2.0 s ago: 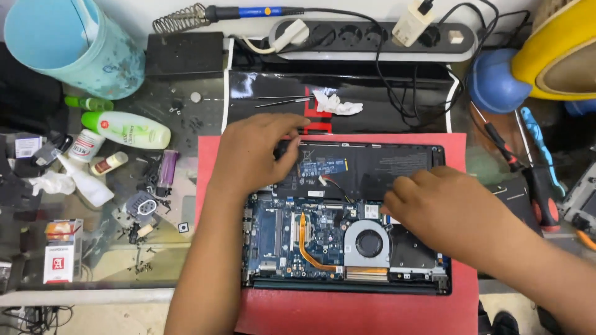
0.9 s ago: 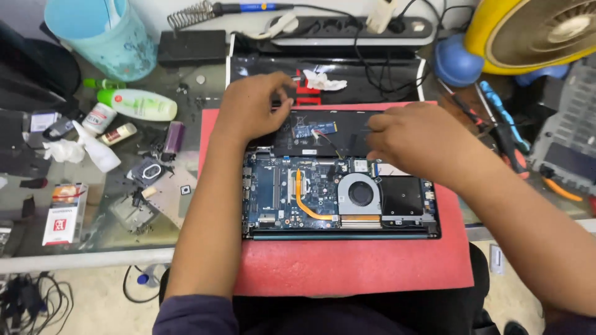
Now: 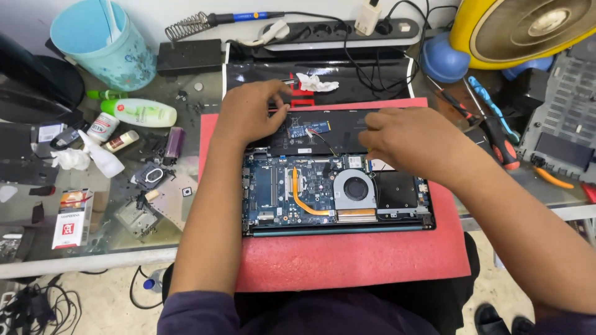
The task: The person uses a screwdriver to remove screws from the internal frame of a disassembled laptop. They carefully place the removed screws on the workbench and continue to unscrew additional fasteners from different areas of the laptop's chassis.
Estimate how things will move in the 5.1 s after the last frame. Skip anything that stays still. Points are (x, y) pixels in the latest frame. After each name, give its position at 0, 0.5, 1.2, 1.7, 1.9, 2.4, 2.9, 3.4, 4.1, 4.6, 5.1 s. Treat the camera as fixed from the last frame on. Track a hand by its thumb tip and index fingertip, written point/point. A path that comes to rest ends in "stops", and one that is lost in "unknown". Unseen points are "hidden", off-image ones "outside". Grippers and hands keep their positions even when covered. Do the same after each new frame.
left hand: (283, 108)/(289, 94) (283, 107)/(286, 95) (278, 105)/(283, 104) (281, 116)/(285, 115) (284, 113)/(278, 112) (285, 114)/(286, 112) (289, 115)/(291, 109) (344, 155)/(358, 142) (351, 174)/(366, 147) (358, 165)/(364, 151) (362, 165)/(369, 148)
right hand: (370, 156)/(373, 145) (372, 160)/(372, 152) (361, 148)/(377, 144) (375, 148)/(366, 130) (376, 146)/(381, 119) (368, 145)/(371, 129) (372, 143)/(386, 121) (373, 139)/(379, 119) (381, 138)/(383, 118) (381, 140)/(384, 121) (393, 137)/(399, 116)

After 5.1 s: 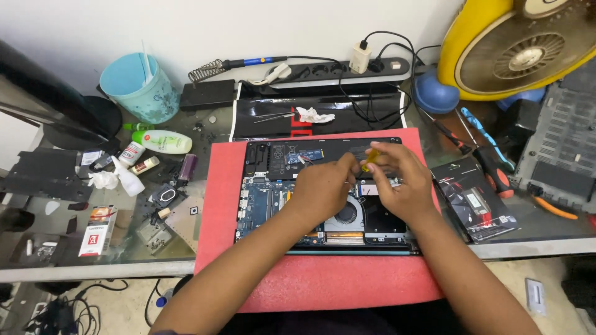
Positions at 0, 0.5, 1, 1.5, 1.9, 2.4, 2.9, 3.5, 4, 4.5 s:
small yellow-handled screwdriver: (370, 159) (399, 156) (397, 156) (402, 154) (398, 154) (400, 155) (399, 152) (387, 147) (360, 155) (354, 159)
left hand: (347, 188)/(353, 172) (346, 189)/(357, 173) (346, 190)/(357, 168) (297, 151)/(298, 139) (192, 146)/(196, 142) (194, 144)/(200, 143) (256, 191)/(241, 153) (260, 140)/(241, 132) (210, 128)/(218, 141) (235, 120)/(236, 123)
right hand: (372, 162)/(375, 144) (400, 157)/(413, 138) (399, 155)/(414, 135) (407, 151)/(418, 137) (399, 153)/(410, 138) (404, 153)/(412, 139) (403, 151)/(414, 135) (398, 165)/(368, 168) (356, 200)/(351, 178) (354, 195)/(354, 181)

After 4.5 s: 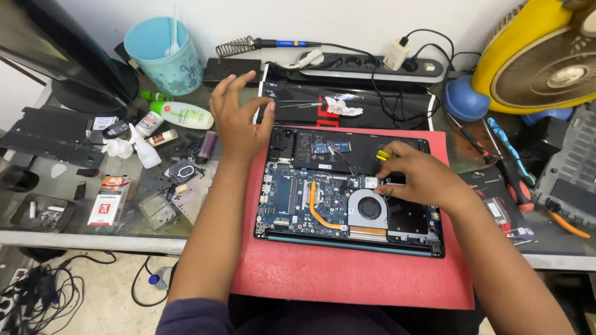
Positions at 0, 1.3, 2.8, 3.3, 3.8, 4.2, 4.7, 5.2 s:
small yellow-handled screwdriver: (384, 156) hidden (399, 149) (399, 149) (396, 149) (412, 134) (451, 182) (479, 218)
small white-labelled Wi-Fi card: (371, 182) (369, 152) stops
left hand: (270, 102)/(269, 105) (276, 107)/(276, 105) (278, 106)/(277, 107) (271, 109)/(273, 109) (276, 111)/(276, 112) (281, 114)/(279, 113) (286, 116)/(280, 117) (318, 147)/(321, 137)
right hand: (380, 192)/(381, 179) (401, 155)/(383, 149) unknown

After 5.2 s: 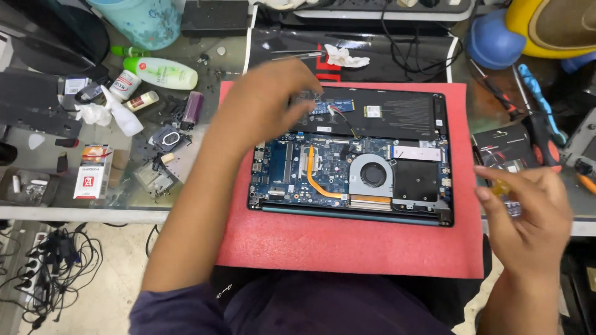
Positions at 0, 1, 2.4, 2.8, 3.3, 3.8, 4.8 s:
small yellow-handled screwdriver: (501, 187) (520, 191) (503, 174) (507, 178) (534, 140) (495, 115) (510, 117)
left hand: (315, 107)/(318, 94) (296, 195)/(257, 155) (295, 203)/(250, 153) (306, 204)/(254, 157) (305, 201)/(256, 155) (307, 201)/(257, 156) (323, 112)/(337, 75)
right hand: (482, 185)/(484, 172) (520, 191)/(518, 179) (497, 167)/(514, 168) (501, 170)/(520, 170) (511, 133)/(552, 124) (482, 114)/(504, 101) (499, 114)/(527, 95)

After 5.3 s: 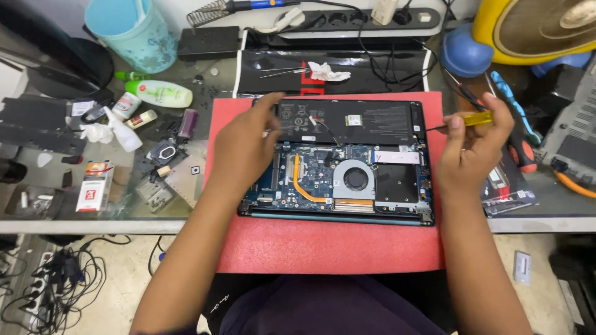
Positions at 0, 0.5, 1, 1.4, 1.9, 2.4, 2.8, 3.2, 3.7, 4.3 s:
small yellow-handled screwdriver: (470, 119) (453, 120) (455, 119) (452, 119) (449, 119) (441, 122) (436, 124) (430, 126) hidden hidden
blue M.2 SSD with a white label on one side: (279, 130) (295, 125) (310, 121) stops
left hand: (273, 135)/(279, 97) (271, 130)/(280, 96) (295, 133)/(308, 101) (280, 144)/(282, 108) (281, 198)/(248, 168) (281, 200)/(243, 168) (279, 200)/(244, 169) (276, 198)/(245, 169) (273, 197)/(247, 169) (270, 196)/(243, 169)
right hand: (460, 117)/(484, 98) (443, 119)/(462, 99) (447, 116)/(465, 96) (444, 118)/(462, 96) (436, 125)/(456, 119) (423, 126)/(453, 121) (416, 126)/(464, 120) (420, 122)/(464, 119) (436, 125)/(447, 118) (426, 127)/(441, 124)

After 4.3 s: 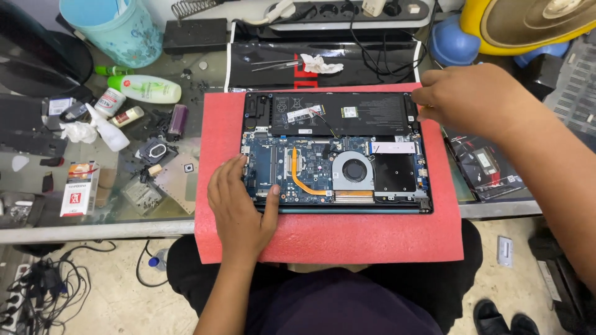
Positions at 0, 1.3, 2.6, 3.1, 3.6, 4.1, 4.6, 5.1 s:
small yellow-handled screwdriver: hidden hidden (426, 108) (427, 108) (428, 107) (429, 107) (436, 96) (410, 111)
left hand: (273, 187)/(243, 160) (270, 190)/(240, 163) (276, 186)/(242, 158) (275, 186)/(240, 157) (262, 190)/(237, 160) (320, 188)/(297, 153) (354, 162)/(350, 124) (300, 184)/(279, 150)
right hand: (422, 114)/(436, 110) (426, 109)/(446, 102) (428, 119)/(429, 102) (426, 113)/(446, 103) (427, 111)/(443, 106) (439, 107)/(435, 100) (421, 111)/(436, 112) (415, 121)/(427, 119)

